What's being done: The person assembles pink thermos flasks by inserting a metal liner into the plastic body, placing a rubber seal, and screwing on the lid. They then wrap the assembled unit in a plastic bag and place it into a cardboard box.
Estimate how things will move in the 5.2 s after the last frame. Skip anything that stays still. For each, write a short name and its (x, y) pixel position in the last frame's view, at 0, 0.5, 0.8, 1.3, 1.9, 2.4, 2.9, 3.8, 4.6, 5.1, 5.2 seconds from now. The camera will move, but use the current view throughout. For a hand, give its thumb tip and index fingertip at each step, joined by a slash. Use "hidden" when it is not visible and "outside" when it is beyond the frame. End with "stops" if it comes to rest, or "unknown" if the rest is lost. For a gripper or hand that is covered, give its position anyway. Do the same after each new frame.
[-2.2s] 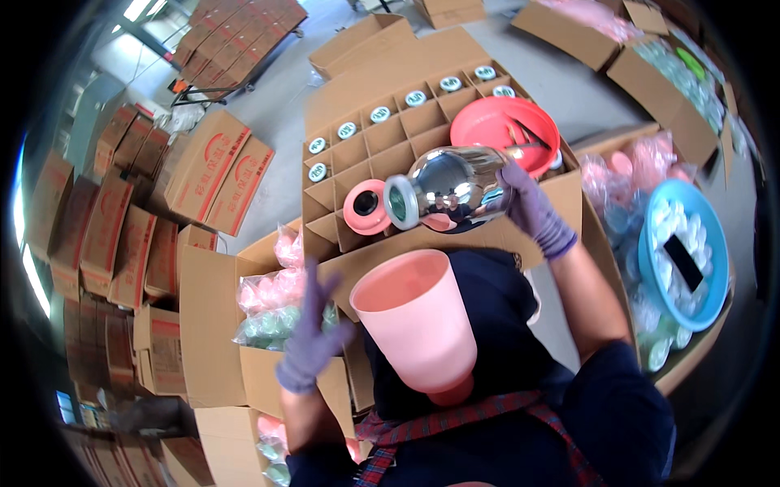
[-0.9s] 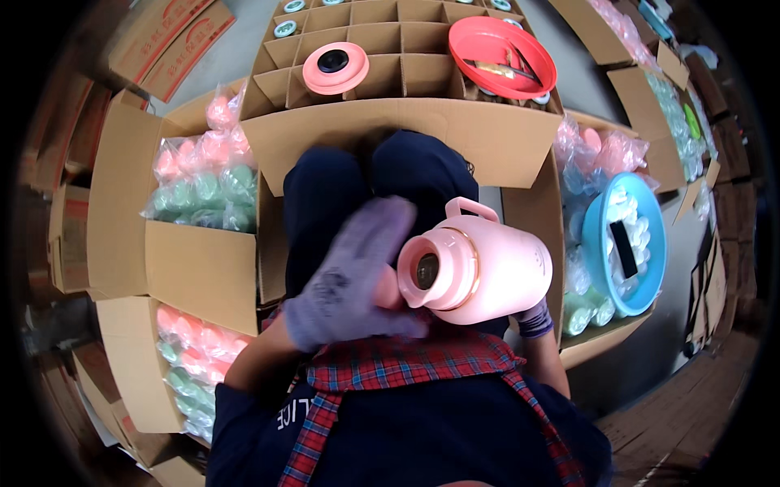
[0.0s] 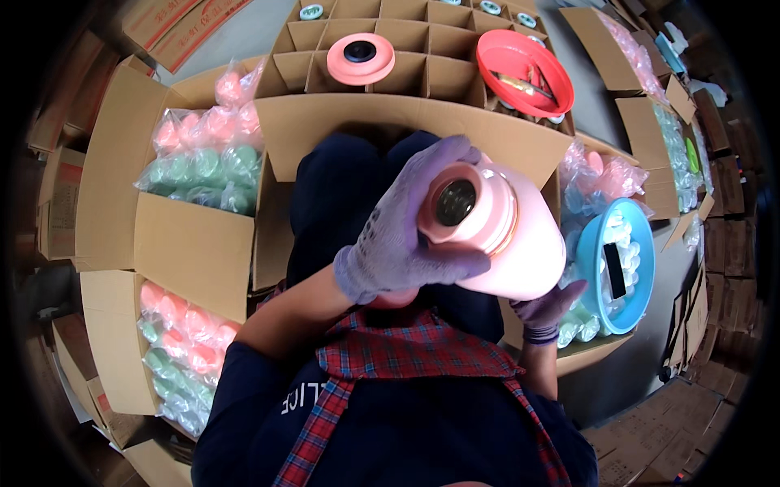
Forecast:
silver thermos liner: (455, 202) (487, 263) (500, 311) hidden hidden hidden hidden hidden hidden hidden hidden
pink thermos body with handle: (518, 237) (515, 254) (515, 257) (499, 242) (440, 223) (396, 221) (400, 220) (396, 228) stops
pink cup lid: (392, 297) (400, 254) (392, 250) (376, 226) hidden hidden hidden hidden hidden hidden hidden
pink base cap with black center: (360, 57) (360, 57) (360, 57) (360, 57) (360, 57) (348, 50) (409, 144) (393, 159) (407, 155) stops
left hand: (478, 285)/(469, 150) (388, 298)/(397, 212) (346, 310)/(347, 178) (375, 228)/(386, 189) (366, 315)/(392, 307) (356, 60)/(332, 50) (363, 147)/(377, 138) (370, 152)/(393, 135) (340, 144)/(355, 128) (352, 146)/(375, 126) (343, 133)/(361, 113)
right hand: (560, 267)/(528, 237) (557, 274)/(529, 247) (549, 269)/(522, 254) (541, 305)/(557, 255) (461, 216)/(478, 186) (373, 169)/(403, 175) (435, 152)/(410, 139) (442, 166)/(423, 135) (443, 195)/(445, 130) (437, 242)/(431, 151) (439, 225)/(438, 142)

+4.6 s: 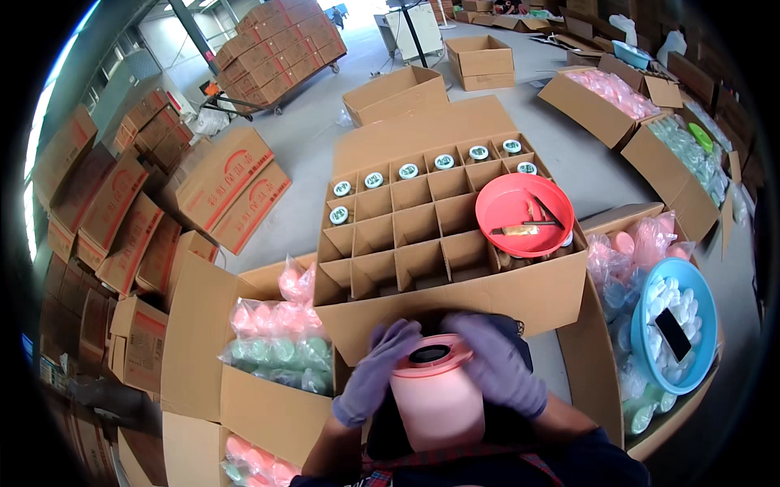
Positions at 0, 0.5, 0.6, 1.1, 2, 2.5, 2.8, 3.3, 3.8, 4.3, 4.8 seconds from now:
pink thermos body with handle: (438, 405) (433, 409) (430, 409) (437, 414) (449, 441) (430, 452) (439, 444) (434, 445) (435, 456) (462, 445) (418, 384)
pink base cap with black center: (430, 356) (428, 361) (427, 358) (422, 370) (480, 413) (467, 427) (475, 422) (483, 429) (475, 461) (502, 443) (405, 335)
small metal T-shaped tool: (537, 223) (537, 223) (537, 223) (537, 223) hidden hidden (532, 206) (501, 415) (513, 432) (516, 431) (522, 218)
left hand: (387, 346)/(397, 329) (394, 350)/(410, 327) (386, 341)/(398, 319) (396, 354)/(399, 321) (421, 411)/(426, 409) (427, 387)/(441, 386) (435, 386)/(448, 384) (448, 387)/(460, 389) (465, 412)/(476, 411) (453, 454)/(431, 439) (373, 413)/(383, 392)
right hand: (452, 387)/(447, 338) (448, 421)/(439, 358) (453, 407)/(445, 348) (444, 382)/(429, 373) (538, 215)/(535, 205) (538, 224)/(536, 214) (537, 214)/(541, 206) (536, 408)/(525, 393) (510, 466)/(502, 461) (504, 440)/(520, 427) (520, 226)/(529, 221)

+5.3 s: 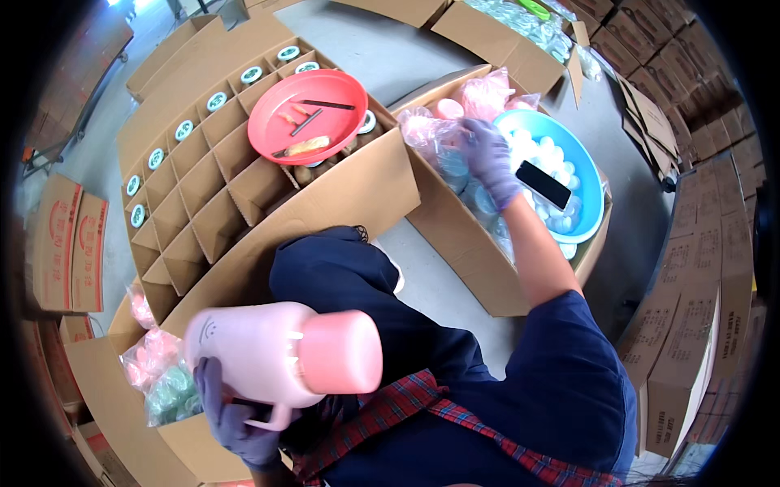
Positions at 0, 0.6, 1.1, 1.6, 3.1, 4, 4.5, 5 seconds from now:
pink thermos body with handle: (250, 354) (328, 391) (302, 402) (287, 402) (258, 392) (307, 403) (333, 408) (319, 387)
pink cup lid: (340, 353) (311, 346) (260, 348) (243, 361) (196, 378) (274, 357) (294, 356) (266, 338)
white screw stopper: hidden hidden (369, 274) (351, 342) hidden hidden hidden hidden
left hand: (277, 401)/(248, 409) (301, 407)/(300, 399) (279, 377)/(260, 302) (248, 377)/(237, 299) (155, 381)/(177, 338) (299, 428)/(264, 386) (362, 423)/(326, 426) (360, 419)/(322, 396)
right hand: (459, 139)/(460, 126) (496, 161)/(490, 137) (386, 290)/(354, 264) (365, 355)/(329, 331) (281, 394)/(224, 353) (313, 367)/(240, 341) (285, 346)/(262, 324) (311, 272)/(291, 262)

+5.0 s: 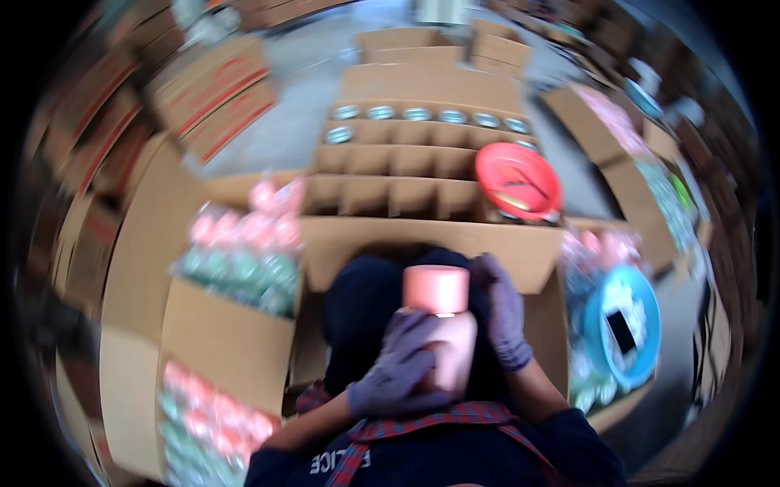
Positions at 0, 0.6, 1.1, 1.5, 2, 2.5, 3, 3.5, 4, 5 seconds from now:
pink thermos body with handle: (439, 351) (436, 318) (427, 356) (424, 399) (396, 429) (339, 424) (313, 398) outside hidden hidden
pink cup lid: (435, 290) (408, 282) (374, 307) (370, 360) (332, 400) (291, 392) (277, 380) (155, 468) hidden hidden
blue basin of white seals: hidden outside outside outside (348, 476) outside stops
left hand: (446, 395)/(434, 359) (442, 362)/(436, 343) (392, 437)/(390, 424) outside (390, 475)/(401, 465) (328, 478)/(301, 482) (305, 405)/(285, 399) unknown
right hand: (491, 275)/(478, 261) (404, 263)/(385, 260) (360, 299)/(342, 301) (359, 360)/(331, 350) (339, 419)/(296, 382) (292, 394)/(272, 390) (263, 381)/(276, 389) (179, 478)/(189, 470) unknown

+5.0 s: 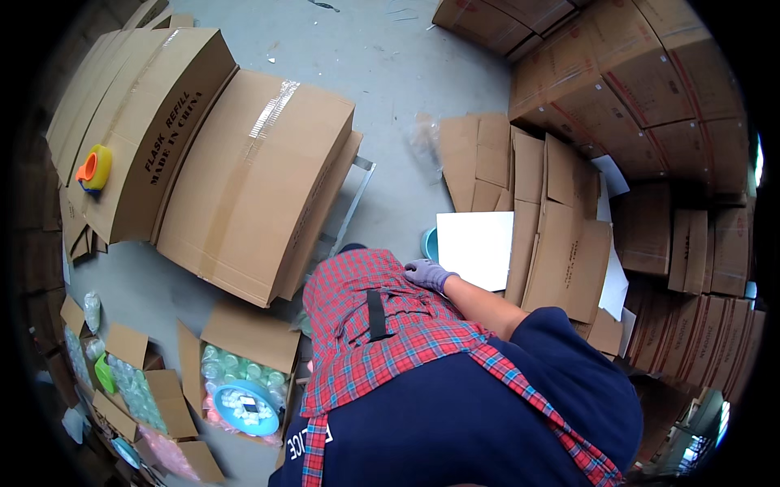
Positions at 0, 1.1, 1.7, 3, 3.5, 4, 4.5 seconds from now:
pink thermos body with handle: hidden hidden (438, 155) (415, 444) outside outside outside
pink cup lid: hidden hidden (393, 154) (399, 461) outside outside outside
clear plastic bag: (423, 141) (423, 141) (357, 62) (409, 465) outside outside outside
left hand: (315, 357)/(311, 355) (363, 267)/(371, 271) (433, 192)/(444, 192) (430, 450)/(429, 444) outside outside outside
right hand: (405, 272)/(408, 269) (421, 142)/(422, 144) (391, 104)/(385, 96) (392, 463)/(396, 463) outside outside outside

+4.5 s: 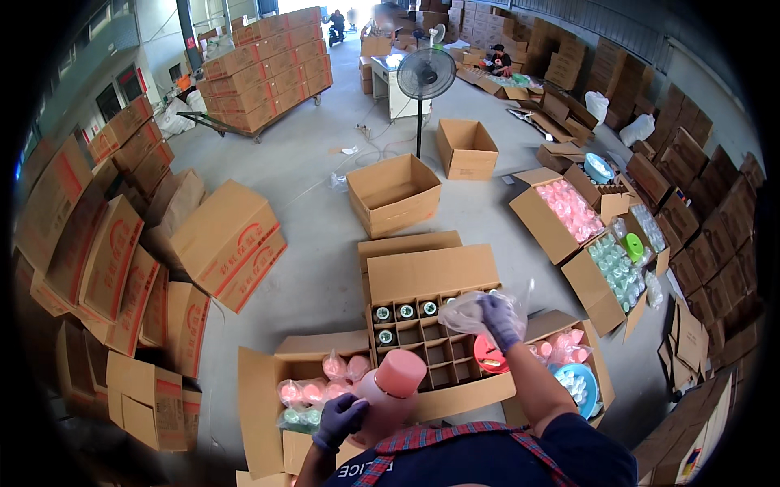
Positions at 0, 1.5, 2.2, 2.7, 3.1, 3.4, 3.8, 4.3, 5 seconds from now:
pink thermos body with handle: (383, 405) (487, 370) (437, 389) (414, 403) (429, 395) (433, 396) (422, 393) (396, 405) (364, 402)
pink cup lid: (401, 373) (472, 323) (401, 362) (378, 384) (378, 372) (381, 375) (381, 371) (362, 379) (337, 370)
clear plastic bag: (483, 313) (473, 275) (436, 351) (412, 367) (405, 351) (403, 363) (396, 371) (387, 386) (361, 391)
left hand: (364, 401)/(362, 411) (462, 366)/(466, 373) (401, 394)/(418, 397) (455, 392)/(446, 388) (399, 411)/(359, 403) (417, 414)/(414, 420) (379, 427)/(379, 423) (371, 397)/(389, 383) (348, 416)/(354, 398)
right hand: (481, 297)/(480, 300) (426, 307)/(415, 302) (466, 393)/(451, 391) (438, 400)/(415, 379) (434, 368)/(414, 357) (429, 364)/(419, 360) (418, 368)/(406, 366) (403, 406)/(393, 397) (368, 385)/(383, 380)

